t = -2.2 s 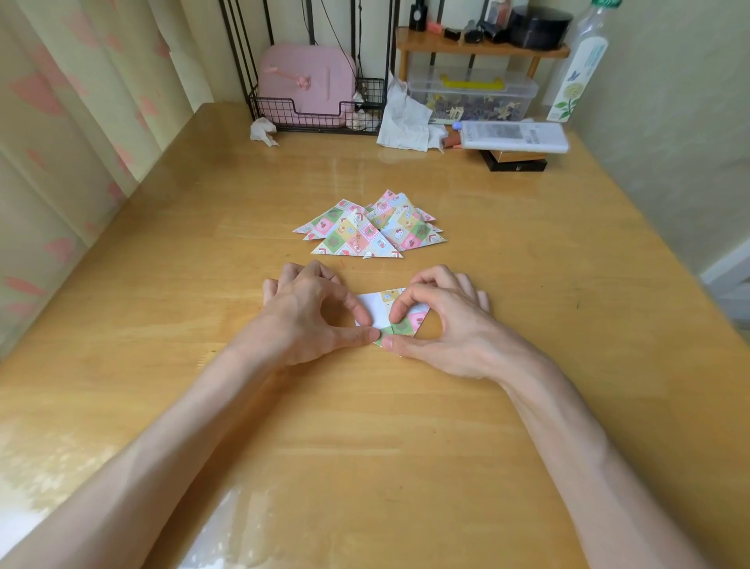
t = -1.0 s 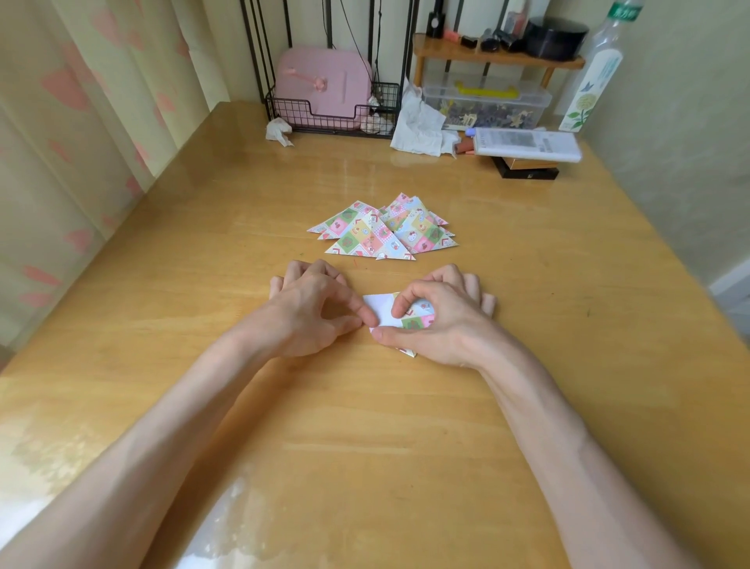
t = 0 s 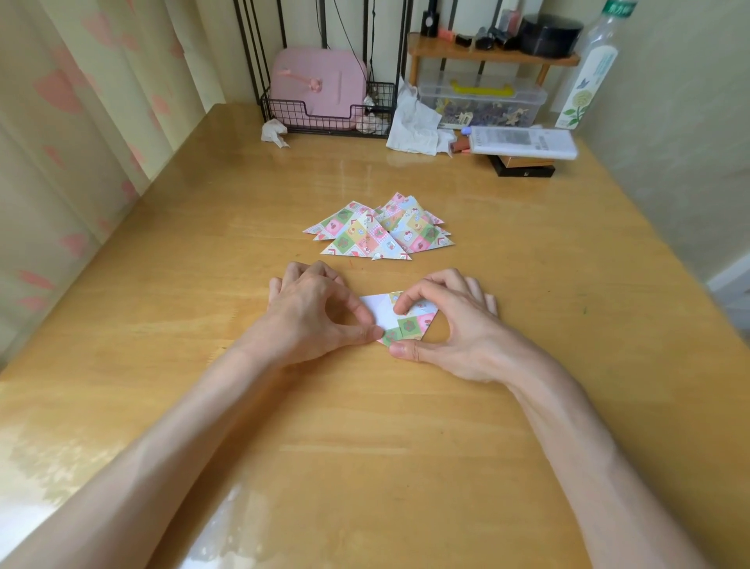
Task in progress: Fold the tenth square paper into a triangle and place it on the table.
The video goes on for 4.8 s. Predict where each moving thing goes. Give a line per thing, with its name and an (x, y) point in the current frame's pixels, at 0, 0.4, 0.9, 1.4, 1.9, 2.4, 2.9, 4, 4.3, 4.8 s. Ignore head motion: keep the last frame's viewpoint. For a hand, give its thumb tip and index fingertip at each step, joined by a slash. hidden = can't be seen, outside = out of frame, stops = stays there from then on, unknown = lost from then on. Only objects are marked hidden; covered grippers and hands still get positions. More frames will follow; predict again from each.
colorful patterned origami paper: (396, 317) (396, 318) (397, 321) (409, 306) (411, 300) (410, 305) stops
left hand: (388, 334)/(372, 322) (385, 334)/(370, 321) (376, 335)/(388, 313) (380, 328)/(397, 328) (383, 332)/(401, 332) (395, 341)/(411, 339) (402, 324)/(362, 338) (396, 317)/(359, 330) (399, 320)/(359, 331) (402, 327)/(386, 315)
right hand: (388, 348)/(398, 313) (391, 348)/(395, 310) (395, 346)/(387, 311) (400, 319)/(402, 287) (444, 306)/(426, 293) (445, 347)/(437, 342) (433, 327)/(439, 334) (421, 325)/(444, 337) (422, 324)/(447, 334) (424, 326)/(421, 326)

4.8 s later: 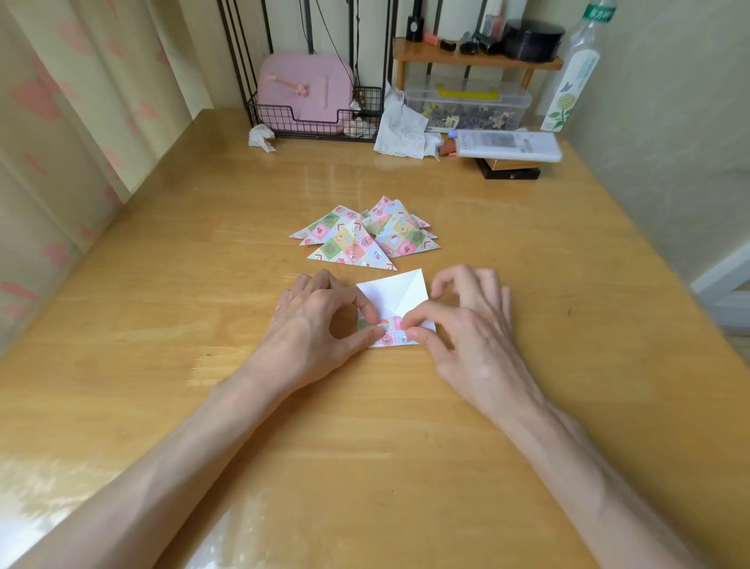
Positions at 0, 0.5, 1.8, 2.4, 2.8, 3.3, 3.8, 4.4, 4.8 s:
left hand: (387, 331)/(372, 319) (388, 334)/(374, 319) (344, 328)/(373, 316) (350, 333)/(373, 315) (374, 336)/(372, 317) (389, 339)/(371, 319) (386, 340)/(370, 320) (386, 339)/(371, 320) (399, 350)/(396, 318)
right hand: (409, 330)/(407, 330) (389, 336)/(396, 329) (358, 339)/(382, 331) (353, 341)/(384, 330) (372, 338)/(392, 316) (388, 330)/(396, 302) (406, 333)/(403, 295) (412, 332)/(406, 280) (413, 303)/(408, 292)

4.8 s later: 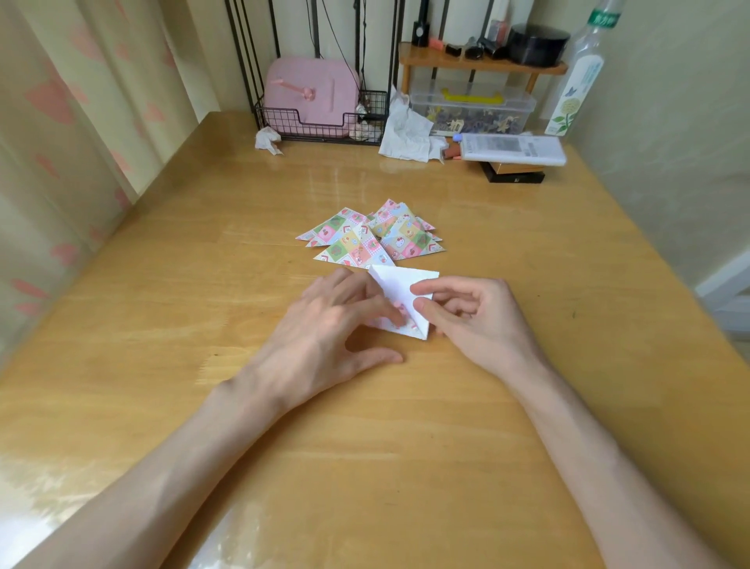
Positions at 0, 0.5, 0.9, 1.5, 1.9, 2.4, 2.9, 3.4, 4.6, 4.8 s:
colorful patterned origami paper: (403, 302) (404, 301) (410, 317) (411, 325) (407, 324) (408, 328) (409, 328) (407, 329) stops
left hand: (405, 351)/(402, 319) (372, 311)/(385, 307) (395, 339)/(387, 323) (387, 336)/(371, 341) (386, 324)/(357, 339) (389, 323)/(353, 336) (391, 321)/(349, 337) (383, 319)/(348, 332) (385, 327)/(392, 316) (383, 327)/(390, 318)
right hand: (418, 305)/(413, 294) (433, 322)/(419, 297) (425, 344)/(422, 338) (410, 329)/(447, 343) (408, 318)/(423, 322) (409, 322)/(413, 321) (409, 323)/(416, 329) (411, 321)/(420, 329) (409, 312)/(403, 308) (408, 311)/(402, 300)

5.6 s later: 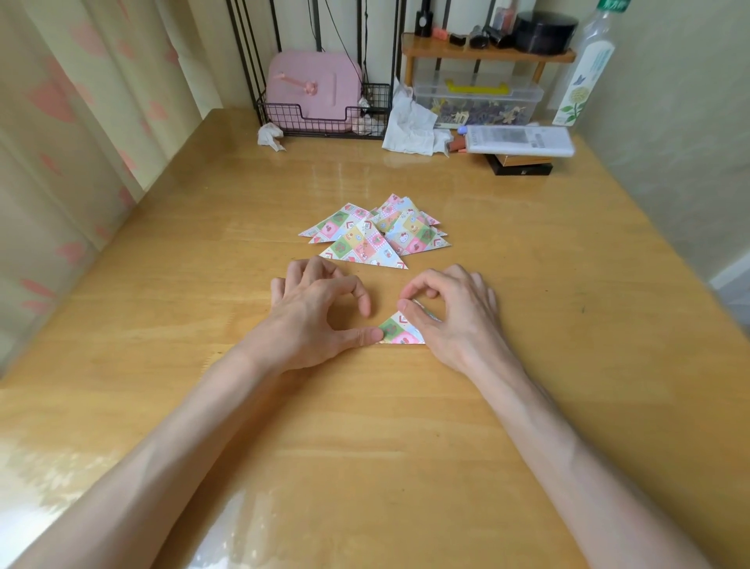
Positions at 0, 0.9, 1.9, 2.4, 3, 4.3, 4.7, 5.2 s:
left hand: (388, 334)/(367, 315) (385, 338)/(393, 325) (374, 321)/(396, 316) (379, 326)/(396, 317) (386, 327)/(395, 314) (377, 323)/(413, 305) stops
right hand: (399, 299)/(405, 299) (387, 334)/(399, 290) (374, 334)/(397, 291) (372, 337)/(396, 292) (386, 332)/(398, 294) (404, 332)/(427, 270) (411, 332)/(443, 267) (427, 334)/(463, 265)

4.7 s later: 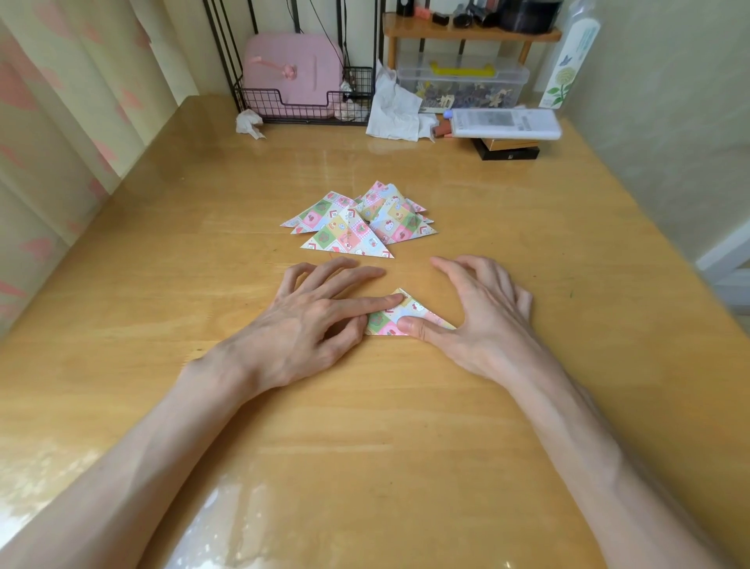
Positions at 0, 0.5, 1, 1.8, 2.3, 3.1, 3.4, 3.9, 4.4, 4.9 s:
colorful patterned origami paper: (403, 317) (402, 316) (403, 316) (404, 316) (399, 312) (399, 313) (403, 313) (396, 308) (382, 292) (381, 280)
left hand: (363, 315)/(400, 295) (362, 315)/(401, 295) (362, 315)/(401, 295) (362, 315)/(401, 295) (360, 318)/(379, 248) (375, 299)/(370, 314) (379, 298)/(380, 310) (371, 292)/(365, 309) (364, 282)/(360, 295) (371, 289)/(360, 314)
right hand: (398, 323)/(430, 255) (414, 324)/(450, 253) (430, 322)/(460, 249) (433, 327)/(455, 253) (398, 318)/(398, 286) (385, 292)/(387, 295) (393, 287)/(397, 293) (396, 274)/(393, 281) (391, 274)/(383, 285) (401, 277)/(399, 297)

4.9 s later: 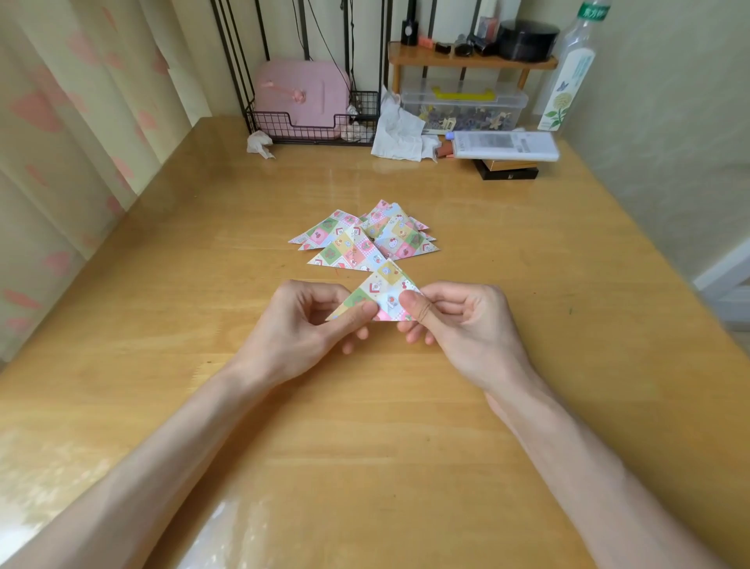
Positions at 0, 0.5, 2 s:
colorful patterned origami paper: (386, 296) (407, 289) (381, 269)
left hand: (376, 305)/(365, 329) (367, 301)/(372, 320) (298, 267)/(316, 266)
right hand: (405, 294)/(402, 313) (403, 308)/(403, 312) (419, 275)/(416, 264)

